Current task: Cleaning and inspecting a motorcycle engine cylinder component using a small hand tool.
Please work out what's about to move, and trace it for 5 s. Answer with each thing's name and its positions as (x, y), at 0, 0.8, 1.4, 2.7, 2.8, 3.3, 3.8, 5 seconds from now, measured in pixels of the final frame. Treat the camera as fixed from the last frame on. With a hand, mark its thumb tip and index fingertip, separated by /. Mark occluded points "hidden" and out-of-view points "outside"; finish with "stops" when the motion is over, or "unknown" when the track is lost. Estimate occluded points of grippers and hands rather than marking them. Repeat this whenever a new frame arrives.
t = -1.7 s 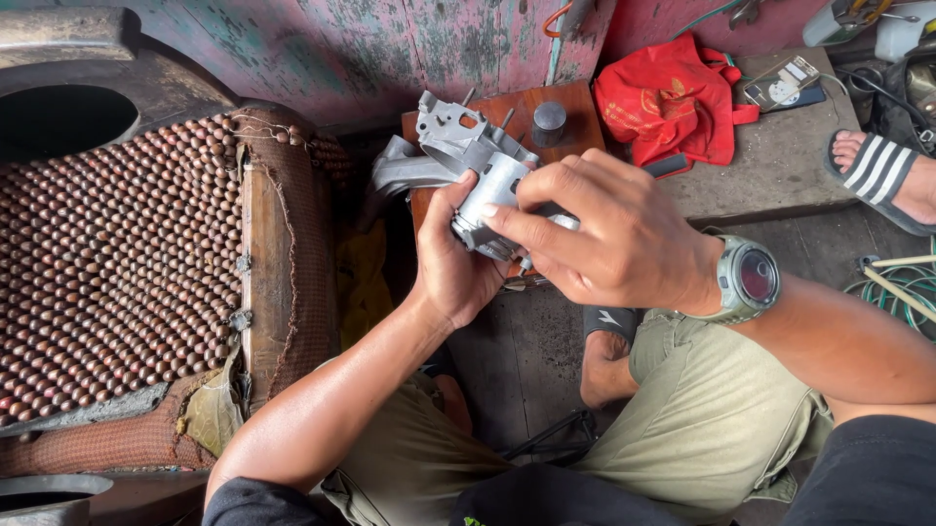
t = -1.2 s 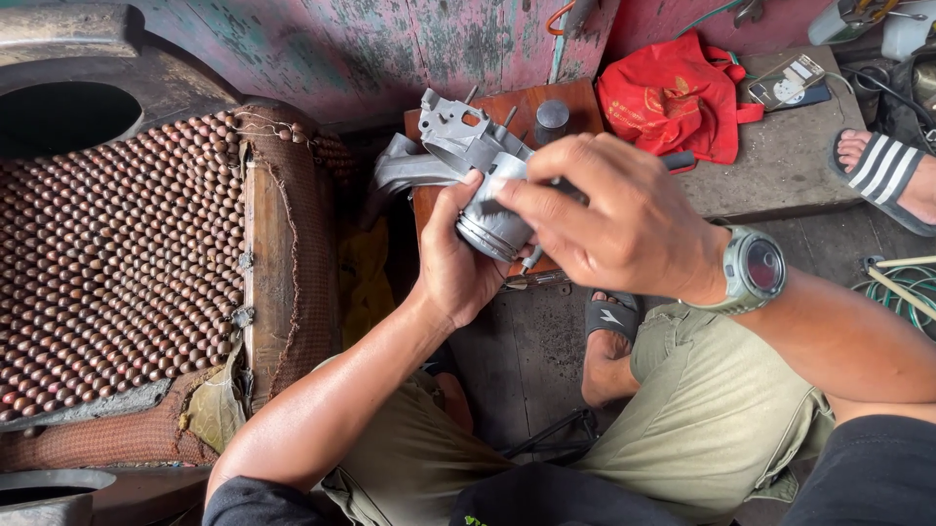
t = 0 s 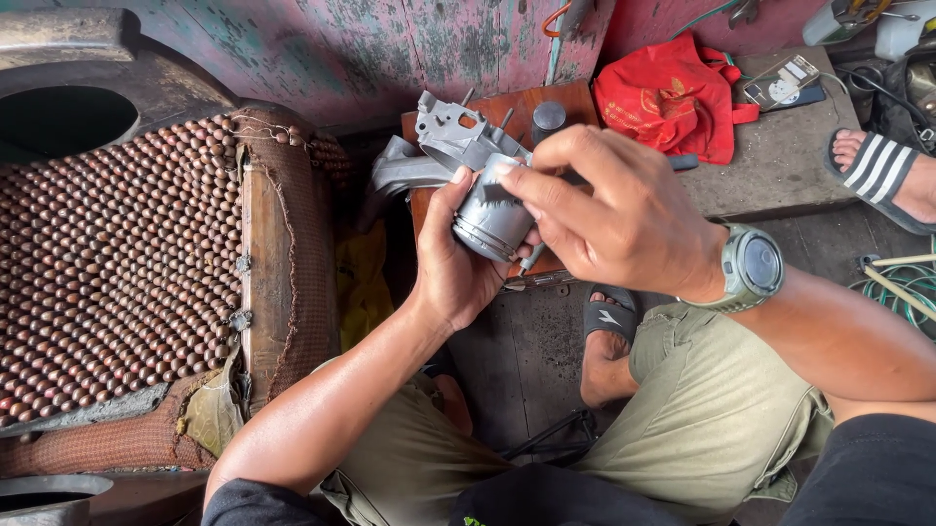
dark gray sandpaper strip: (679, 162) (666, 169) (673, 158) (656, 164) (669, 155) (674, 161) (658, 160) (671, 138)
left hand: (465, 170)/(519, 173) (460, 168)/(509, 191) (471, 169)/(517, 181) (473, 173)/(512, 199) (474, 176)/(514, 190) (472, 173)/(515, 189) (469, 172)/(509, 188) (467, 174)/(517, 167)
right hand: (536, 187)/(509, 170) (518, 215)/(493, 195) (535, 188)/(506, 176) (518, 224)/(484, 211) (529, 202)/(502, 185) (526, 208)/(501, 189) (519, 220)/(496, 210) (532, 198)/(508, 182)

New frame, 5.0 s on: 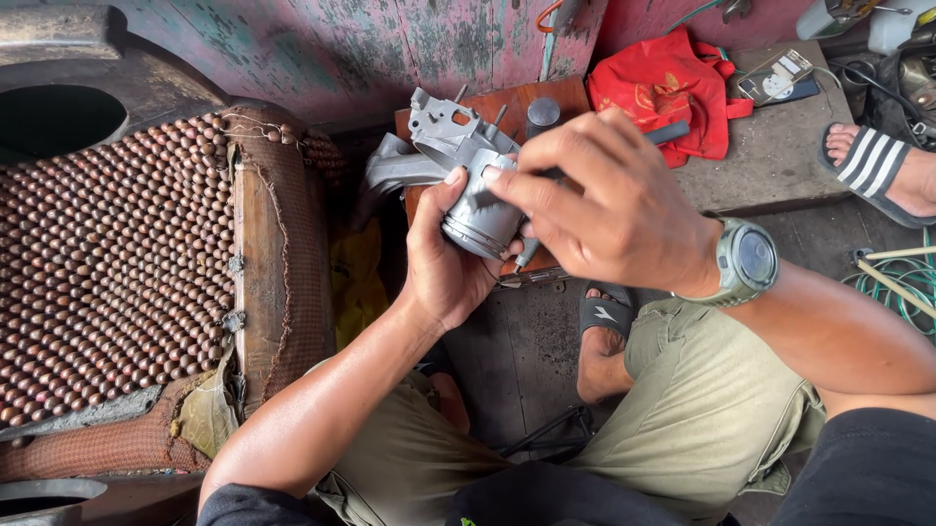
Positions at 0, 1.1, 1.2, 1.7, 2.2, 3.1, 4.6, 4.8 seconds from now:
dark gray sandpaper strip: (664, 134) (668, 142) (666, 148) (652, 158) (665, 139) (655, 172) (645, 156) (663, 139)
left hand: (459, 172)/(510, 164) (456, 173)/(510, 171) (458, 172)/(507, 171) (449, 169)/(508, 177) (450, 172)/(509, 168) (443, 170)/(512, 163) (438, 168)/(502, 168) (441, 167)/(488, 173)
right hand: (524, 196)/(500, 179) (528, 186)/(504, 175) (525, 200)/(496, 184) (506, 224)/(479, 213) (524, 187)/(503, 175) (512, 225)/(483, 211) (509, 227)/(482, 217) (533, 179)/(499, 174)

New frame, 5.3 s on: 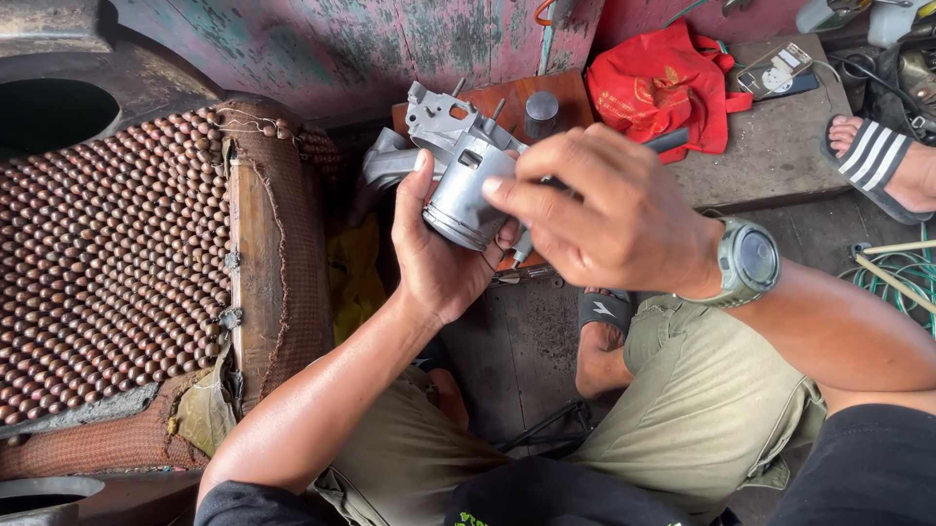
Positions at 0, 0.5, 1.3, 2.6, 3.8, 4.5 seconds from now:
dark gray sandpaper strip: (663, 143) (655, 147) (669, 117) (646, 139) (649, 152) (649, 147)
left hand: (421, 157)/(494, 158) (444, 160)/(509, 153) (458, 166)/(506, 169) (447, 166)/(490, 173) stops
right hand: (525, 199)/(494, 186) (513, 208)/(484, 195) (528, 165)/(508, 159) (514, 216)/(487, 215) stops

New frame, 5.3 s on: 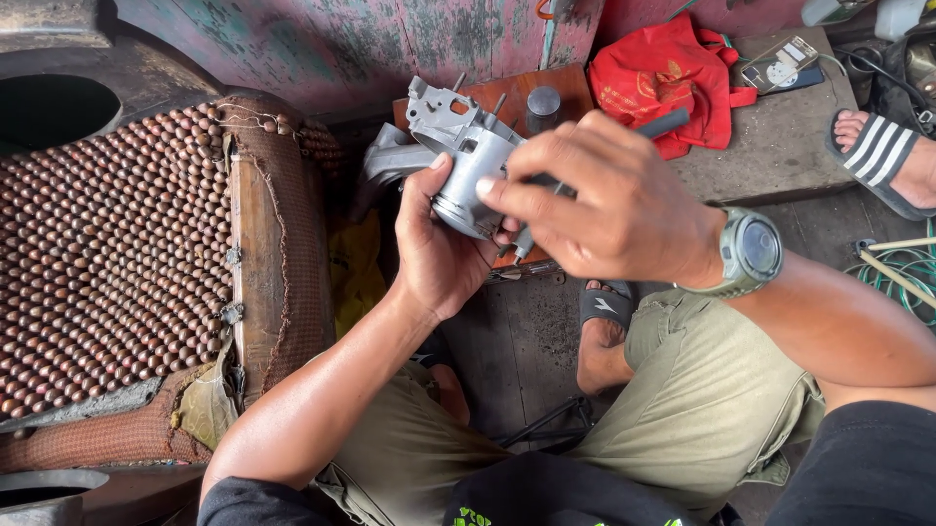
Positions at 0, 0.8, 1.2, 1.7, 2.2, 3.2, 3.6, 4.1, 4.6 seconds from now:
right hand: (515, 196)/(487, 189) (536, 165)/(499, 162) (527, 168)/(498, 164) (507, 210)/(477, 204) (523, 176)/(493, 172) (518, 189)/(486, 185) (521, 178)/(494, 169) (513, 207)/(485, 193) (514, 197)/(485, 187)

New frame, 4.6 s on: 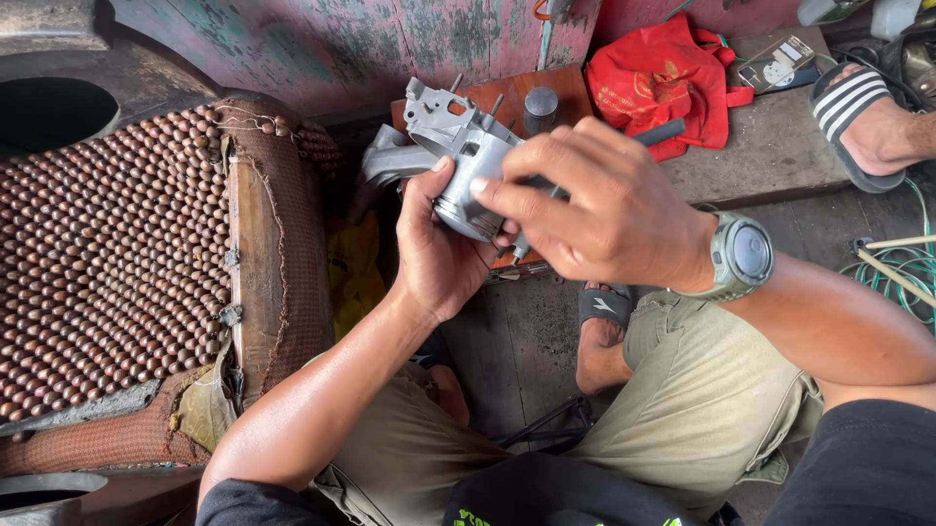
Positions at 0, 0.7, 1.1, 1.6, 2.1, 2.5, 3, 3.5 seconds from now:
right hand: (511, 197)/(481, 187) (506, 208)/(475, 198) (507, 204)/(479, 191) (523, 175)/(494, 168) (506, 211)/(478, 200) (509, 212)/(477, 200) (507, 210)/(476, 202) (529, 175)/(492, 166)

